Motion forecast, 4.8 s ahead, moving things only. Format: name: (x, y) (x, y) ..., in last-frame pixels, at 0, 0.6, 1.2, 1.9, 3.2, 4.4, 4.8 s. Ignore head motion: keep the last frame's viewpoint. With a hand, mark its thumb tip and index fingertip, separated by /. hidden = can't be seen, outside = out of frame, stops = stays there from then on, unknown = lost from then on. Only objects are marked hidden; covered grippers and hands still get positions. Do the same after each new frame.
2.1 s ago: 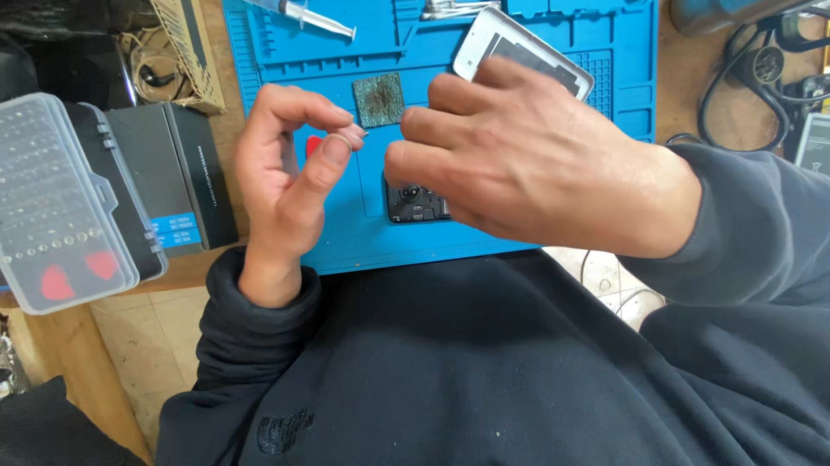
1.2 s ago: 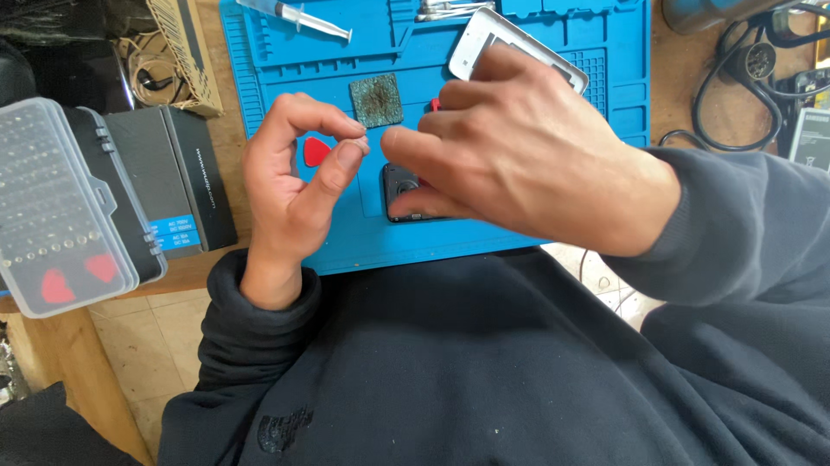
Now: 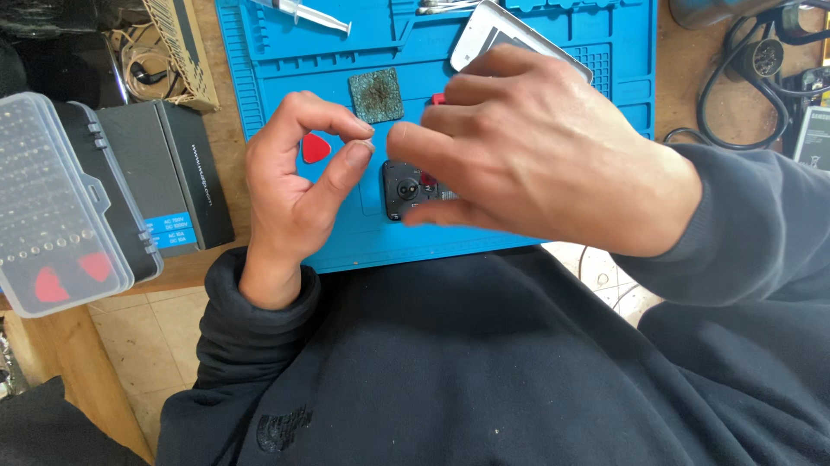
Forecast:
red and black precision screwdriver: hidden hidden hidden (449, 144) (398, 155) (388, 167) (389, 162)
left hand: (359, 140)/(360, 131) (362, 141)/(363, 135) (368, 144)/(367, 137) (311, 121)/(312, 120) (418, 176)/(391, 165) (416, 173)/(388, 165) (416, 170)/(382, 163)
right hand: (396, 230)/(430, 153) (444, 167)/(427, 159) (412, 167)/(457, 150) (472, 195)/(498, 173) (542, 160)/(549, 147) (536, 151)/(556, 138) (544, 156)/(545, 160)

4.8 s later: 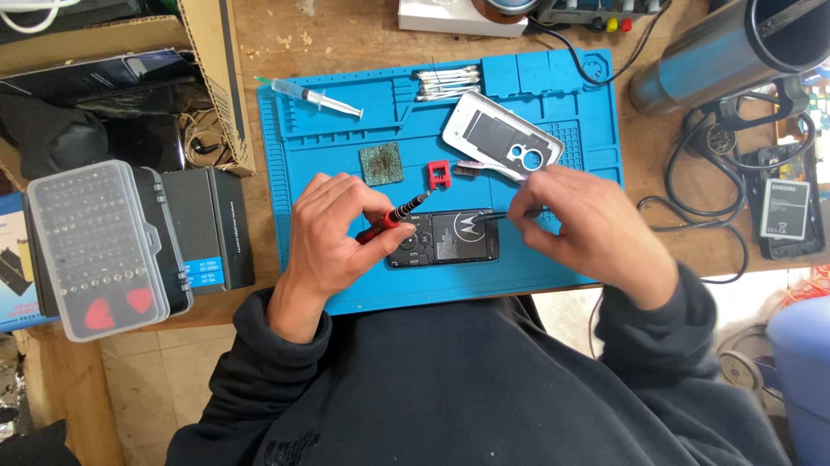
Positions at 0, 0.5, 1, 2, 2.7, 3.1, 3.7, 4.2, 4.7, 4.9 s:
red and black precision screwdriver: (390, 220) (386, 215) (378, 207) (369, 217) (375, 212) (378, 216) (380, 222) (380, 230) (385, 236) (384, 236)
black curved tweezers: (511, 215) (489, 180) (462, 205) (441, 232) (430, 229) (435, 231) (441, 233) (449, 232) stops
left hand: (412, 227)/(385, 221) (408, 225)/(387, 215) (397, 218)/(383, 210) (408, 224)/(394, 230) (409, 220)/(387, 231) (413, 222)/(386, 235) (415, 226)/(384, 235) (421, 231)/(381, 236) (429, 239)/(389, 239) (429, 241)/(390, 239)
right hand: (525, 219)/(524, 221) (524, 189)/(521, 177) (499, 207)/(494, 200) (440, 237)/(442, 216) (428, 236)/(430, 217) (423, 239)/(433, 226) (425, 241)/(425, 234) (424, 236)/(424, 223) (426, 240)/(434, 231) (428, 242)/(434, 232)

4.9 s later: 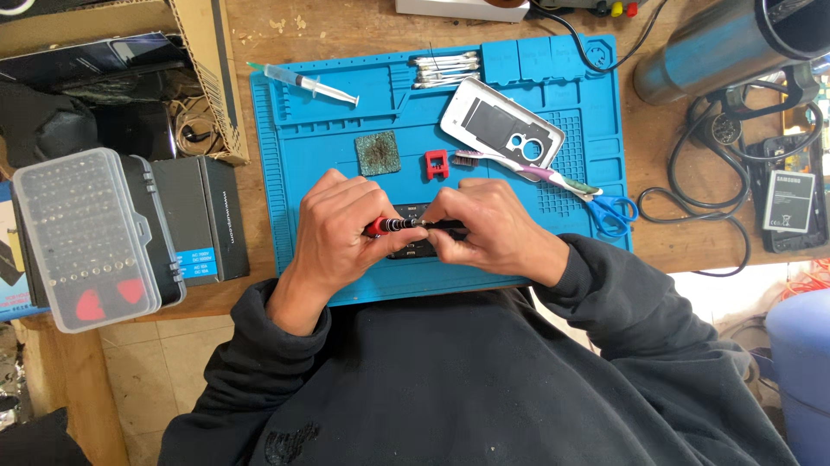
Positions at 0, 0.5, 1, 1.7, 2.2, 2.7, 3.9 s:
red and black precision screwdriver: (381, 227) (383, 228) (358, 221) (355, 226) (364, 226) (354, 225) (357, 218)
black curved tweezers: (449, 225) (452, 227) (445, 208) (437, 221) (427, 221) (460, 221) (477, 191)
left hand: (427, 231)/(388, 229) (428, 233)/(390, 230) (406, 222)/(377, 223) (408, 230)/(383, 225) (415, 230)/(391, 223) (407, 226)/(380, 223) (357, 240)/(391, 205)
right hand: (426, 232)/(433, 222) (426, 232)/(432, 221) (458, 201)/(486, 204) (426, 229)/(411, 177) (424, 225)/(405, 210) (505, 190)/(499, 224) (491, 194)/(467, 192)

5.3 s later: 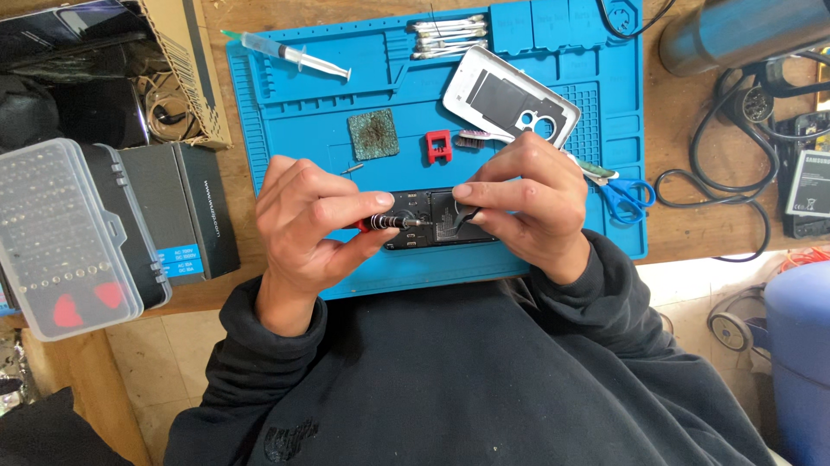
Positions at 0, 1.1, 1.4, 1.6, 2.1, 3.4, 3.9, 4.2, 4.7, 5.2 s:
left hand: (395, 226)/(393, 199) (401, 234)/(399, 207) (402, 233)/(399, 208) (400, 233)/(398, 206) (401, 232)/(398, 207) (402, 234)/(398, 205) (390, 236)/(403, 216) (396, 238)/(387, 232) stops

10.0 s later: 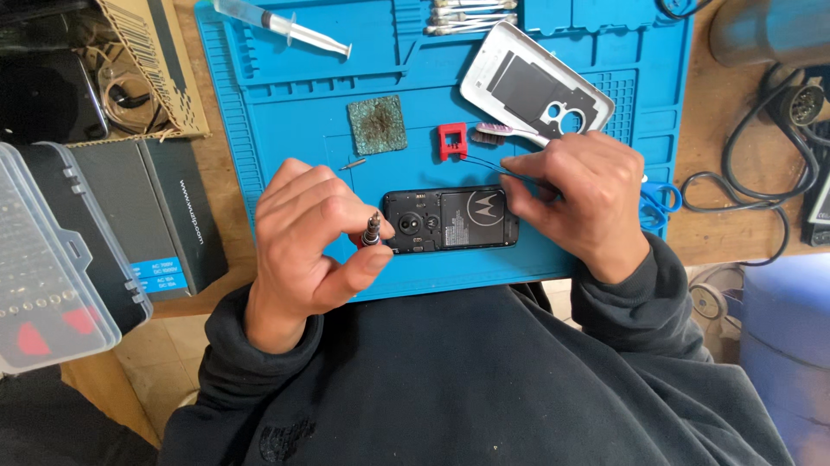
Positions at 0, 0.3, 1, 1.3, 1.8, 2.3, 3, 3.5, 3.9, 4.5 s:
red and black precision screwdriver: (370, 236) (373, 239) (360, 249) (337, 254) (342, 252) (337, 253) stops
black curved tweezers: (519, 176) (516, 175) (546, 177) (555, 214) (640, 332) (538, 244) (517, 195) (504, 218) (489, 240) (475, 247)
left hand: (394, 258)/(388, 234) (399, 262)/(390, 236) (382, 276)/(381, 243) (348, 267)/(348, 241) (354, 258)/(353, 233) (349, 260)/(351, 236) (348, 258)/(343, 235) stops
right hand: (506, 169)/(510, 163) (498, 163)/(503, 159) (528, 175)/(531, 161) (528, 206)/(541, 199) (633, 323)/(630, 293) (524, 242)/(535, 233) (513, 195)/(545, 203) (494, 223)/(540, 232) (477, 256)/(547, 261) (463, 271)/(534, 266)

